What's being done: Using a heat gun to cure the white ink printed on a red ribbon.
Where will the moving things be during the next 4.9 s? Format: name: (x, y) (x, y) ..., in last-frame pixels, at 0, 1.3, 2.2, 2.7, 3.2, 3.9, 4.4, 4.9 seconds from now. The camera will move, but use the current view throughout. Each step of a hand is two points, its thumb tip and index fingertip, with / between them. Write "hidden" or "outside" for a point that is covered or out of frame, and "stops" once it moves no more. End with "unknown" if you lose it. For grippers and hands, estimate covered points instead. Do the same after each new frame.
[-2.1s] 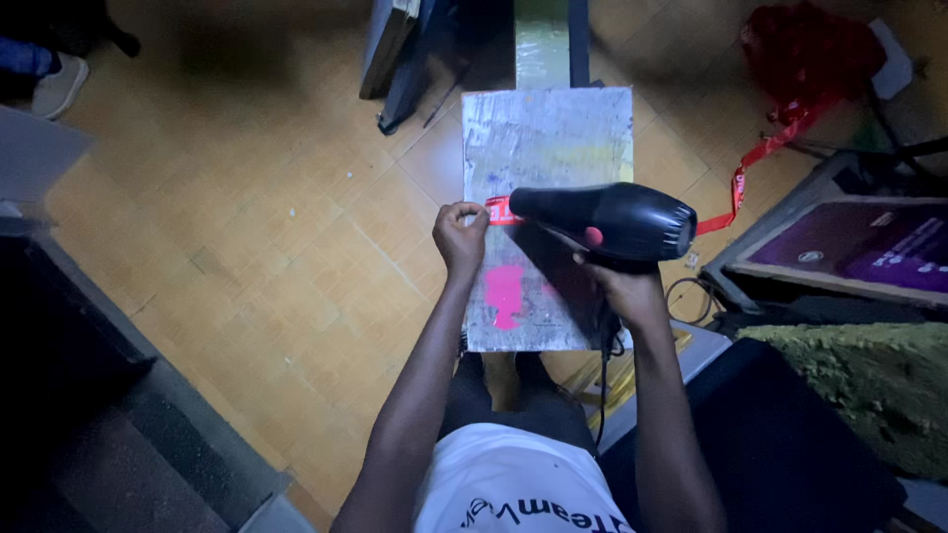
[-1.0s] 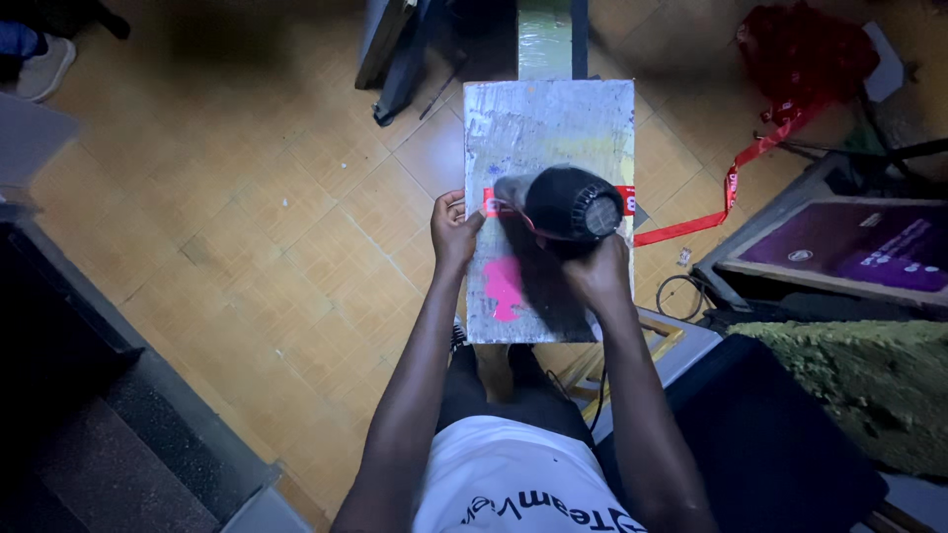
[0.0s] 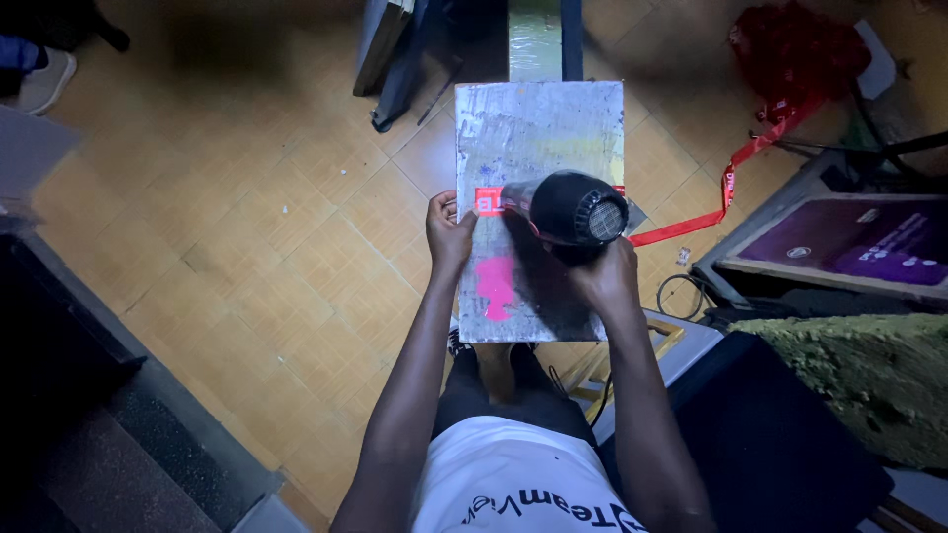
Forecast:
black hair dryer (heat gun): (570, 210) (553, 221) (575, 214) (604, 223) (624, 233) (648, 215) (641, 228) (608, 240)
red ribbon with white print: (490, 201) (484, 200) (494, 198) (520, 198) (544, 198) (557, 198) (559, 198) (533, 197)
left hand: (475, 212)/(454, 192) (465, 210)/(464, 188) (470, 193)/(468, 194) (479, 201)/(475, 192) (526, 227)/(532, 210) (528, 230)/(539, 214) (510, 224)/(520, 210) (502, 221)/(505, 203)
right hand: (565, 256)/(578, 234) (556, 259)/(561, 241) (560, 260)/(576, 240) (591, 266)/(608, 250) (607, 278)/(628, 262) (626, 249)/(642, 238) (618, 267)/(644, 259) (589, 271)/(607, 254)

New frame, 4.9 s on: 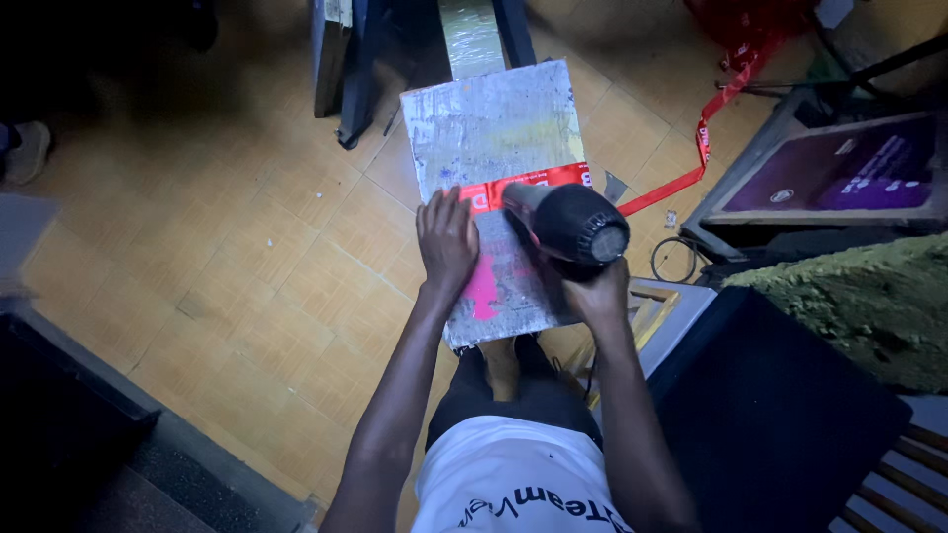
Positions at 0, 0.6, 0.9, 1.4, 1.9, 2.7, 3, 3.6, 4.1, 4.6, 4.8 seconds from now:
black hair dryer (heat gun): (573, 224) (570, 215) (554, 233) (574, 245) (573, 249) (589, 239) stops
red ribbon with white print: (496, 192) (492, 195) (518, 186) (519, 191) (518, 191) (544, 201) (551, 195) (512, 185) (495, 190) (500, 183) (506, 183)
left hand: (470, 222)/(470, 203) (449, 215)/(442, 193) (448, 210)/(443, 189) (448, 203)/(445, 192) (445, 202)/(443, 195) (520, 193)/(520, 184) (535, 196)/(535, 177) (440, 186)/(443, 189) (389, 204)/(394, 205) (409, 204)/(415, 200) (407, 203)/(414, 201)
right hand: (560, 258)/(576, 237) (555, 253)/(572, 239) (523, 267)/(549, 242) (532, 282)/(545, 295) (563, 276)/(590, 316) (582, 186)/(586, 179) (574, 193)/(576, 200) (584, 167)/(580, 168) (584, 162)/(571, 156) (589, 153)/(587, 152) (621, 140)/(628, 155)

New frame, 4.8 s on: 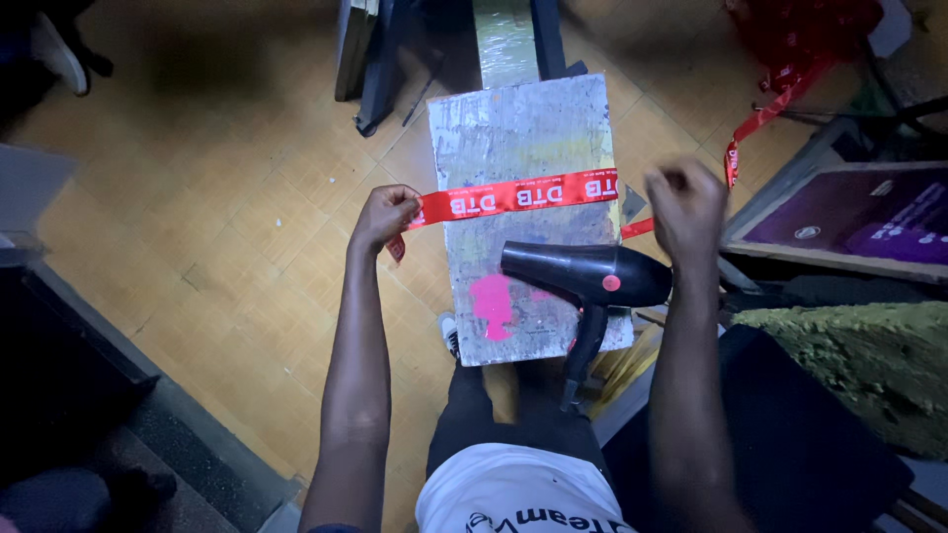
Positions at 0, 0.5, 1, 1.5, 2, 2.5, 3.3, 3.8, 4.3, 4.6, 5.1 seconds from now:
black hair dryer (heat gun): (597, 277) (599, 274) (620, 276) (618, 226) (523, 211) (530, 219) (538, 206) (591, 207) (609, 206) (609, 215) (642, 221)
red ribbon with white print: (518, 195) (526, 192) (530, 192) (507, 193) (464, 206) (475, 201) (470, 198) (506, 195) (527, 189) stops
left hand: (415, 206)/(423, 204) (439, 203)/(442, 194) (452, 204)/(447, 201) (456, 198)/(453, 198) (458, 208)/(457, 202) (453, 211)/(454, 200) (449, 207)/(434, 186) (456, 208)/(464, 203) (490, 213)/(504, 208) (505, 223)/(516, 212) (523, 222)/(533, 211)
right hand: (642, 170)/(648, 186) (585, 317)/(609, 332) (573, 303)/(596, 278) (570, 253)/(584, 276) (517, 257)/(524, 241) (550, 271)/(553, 256) (545, 261)/(550, 240) (580, 254)/(601, 239) (601, 251)/(617, 245) (600, 258)/(612, 257) (605, 262)/(630, 247)

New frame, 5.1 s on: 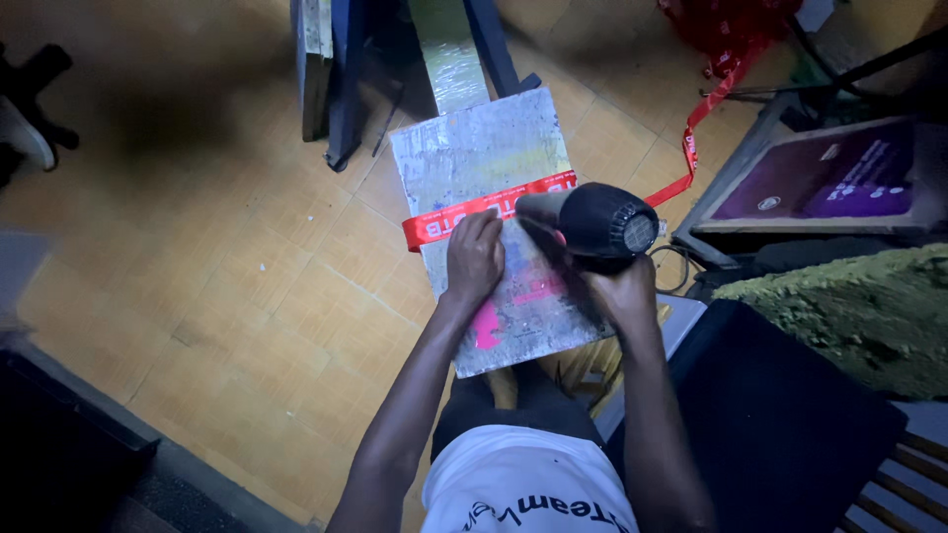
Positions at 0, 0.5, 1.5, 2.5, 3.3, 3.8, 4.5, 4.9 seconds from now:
black hair dryer (heat gun): (598, 222) (637, 210) (542, 233) (563, 228) (523, 242) (547, 227) (590, 205) (584, 219)
red ribbon with white print: (493, 206) (496, 205) (475, 213) (482, 213) (481, 207) (464, 218) (481, 213) (486, 211)
left hand: (494, 237)/(502, 225) (507, 237)/(512, 225) (462, 246)/(466, 238) (430, 241)/(413, 210) (415, 236)/(400, 213) (408, 229)/(409, 216) stops
right hand: (574, 263)/(595, 246) (618, 237)/(635, 227) (555, 284)/(559, 263) (556, 272)/(571, 253) (534, 289)/(538, 268) (551, 282)/(556, 254) (570, 252)/(599, 233) (574, 267)/(584, 251)

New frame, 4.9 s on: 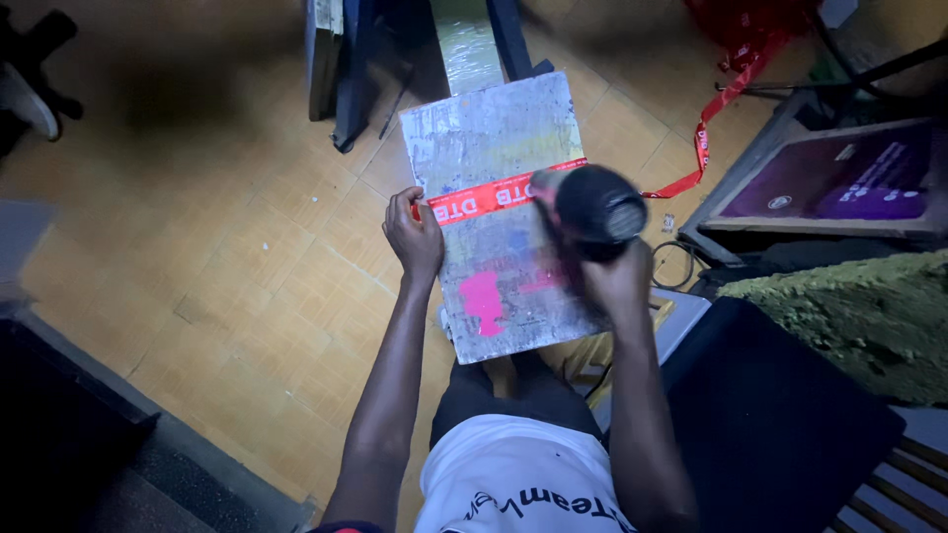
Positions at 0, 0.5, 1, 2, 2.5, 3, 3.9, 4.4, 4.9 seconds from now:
black hair dryer (heat gun): (595, 207) (557, 219) (540, 242) (550, 262) stops
red ribbon with white print: (495, 195) (472, 206) (509, 192) (514, 193) (508, 196) (504, 202) (488, 198) (489, 195) (499, 195)
left hand: (420, 205)/(422, 193) (413, 204)/(417, 191) (417, 200)/(420, 192) (455, 204)/(453, 200) (442, 194)/(447, 191) (470, 207)/(473, 168) (406, 211)/(411, 211) (411, 210)/(417, 208) (411, 205)/(415, 206)
right hand: (583, 255)/(594, 240) (542, 255)/(551, 244) (525, 276)/(503, 271) (572, 191)/(565, 186) (572, 181)/(572, 180) (540, 188)/(534, 186) (567, 177)/(563, 172) (560, 176)/(559, 171) (598, 221)/(606, 256)

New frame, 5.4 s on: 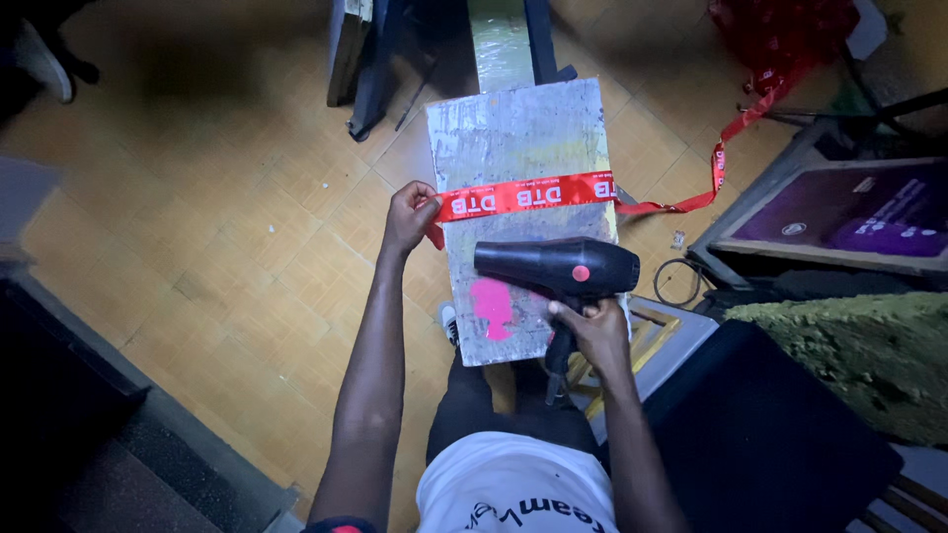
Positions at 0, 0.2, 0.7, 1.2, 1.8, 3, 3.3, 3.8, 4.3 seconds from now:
black hair dryer (heat gun): (567, 268) (567, 254) (570, 227) (516, 218) (536, 220) (649, 197) (616, 200) (494, 226) (602, 218)
red ribbon with white print: (523, 195) (524, 193) (515, 185) (459, 203) (491, 189) (510, 194) (500, 195) (538, 188) (509, 194)
right hand: (553, 310)/(569, 299) (556, 299)/(565, 287) (530, 263)/(550, 236) (528, 272)/(533, 275) (530, 266)/(541, 278) (618, 244)/(628, 242) (596, 248)/(606, 249) (520, 269)/(518, 277) (586, 264)/(598, 267)

